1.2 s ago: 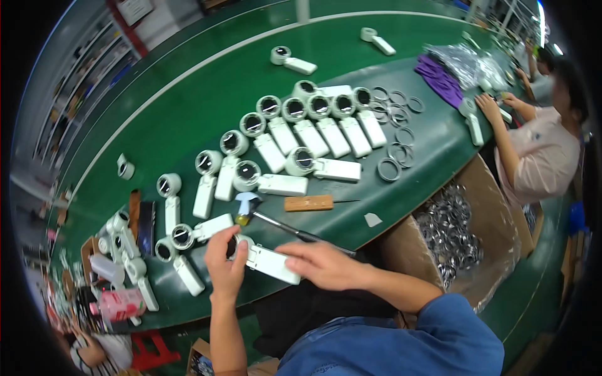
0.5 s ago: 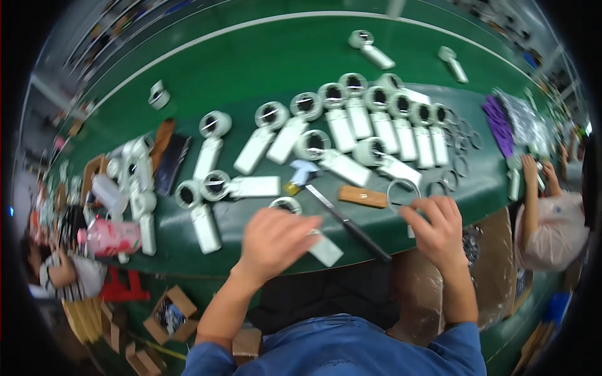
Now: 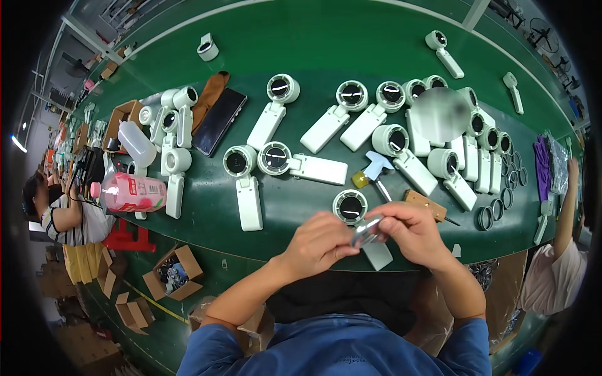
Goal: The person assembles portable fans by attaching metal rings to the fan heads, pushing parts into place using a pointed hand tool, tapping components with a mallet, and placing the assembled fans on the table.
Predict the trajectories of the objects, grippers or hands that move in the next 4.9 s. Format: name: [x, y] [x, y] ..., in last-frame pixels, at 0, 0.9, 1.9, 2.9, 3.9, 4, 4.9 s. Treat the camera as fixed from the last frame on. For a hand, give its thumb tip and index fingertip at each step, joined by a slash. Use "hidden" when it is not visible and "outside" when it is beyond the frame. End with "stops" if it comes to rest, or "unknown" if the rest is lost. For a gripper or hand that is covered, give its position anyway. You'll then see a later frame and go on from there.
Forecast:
white portable fan: [363, 228] [363, 228] [345, 249] [341, 261] [310, 39] stops
silver metal ring: [367, 230] [344, 216] [321, 231] [324, 244] [288, 31] stops
white portable fan: [273, 111] [273, 111] [273, 111] [273, 111] [273, 111] [271, 115] [314, 212]
left hand: [357, 252]/[352, 234] [347, 237]/[330, 175] [335, 255]/[303, 196] [346, 249]/[320, 205] [296, 67]/[268, 54] [290, 89]/[270, 69] [323, 222]/[290, 156]
right hand: [377, 228]/[367, 217] [357, 224]/[351, 218] [313, 197]/[309, 196] [344, 200]/[344, 196] [516, 220]/[522, 213] [511, 219]/[517, 211] [494, 229]/[496, 224]

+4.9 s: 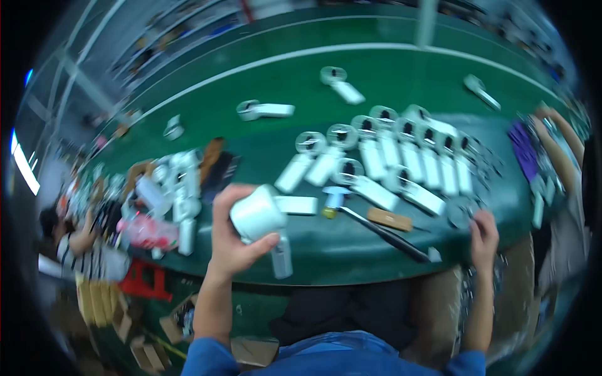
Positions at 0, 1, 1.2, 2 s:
white portable fan: [269, 228] [309, 246] stops
silver metal ring: [460, 215] [373, 264] [367, 265] [324, 268]
left hand: [279, 236]/[247, 192] [300, 226]/[273, 218] [310, 268]/[300, 257] [319, 288]/[313, 281]
right hand: [473, 224]/[473, 219] [366, 256]/[348, 263] [352, 259]/[337, 267] [329, 254]/[321, 251]

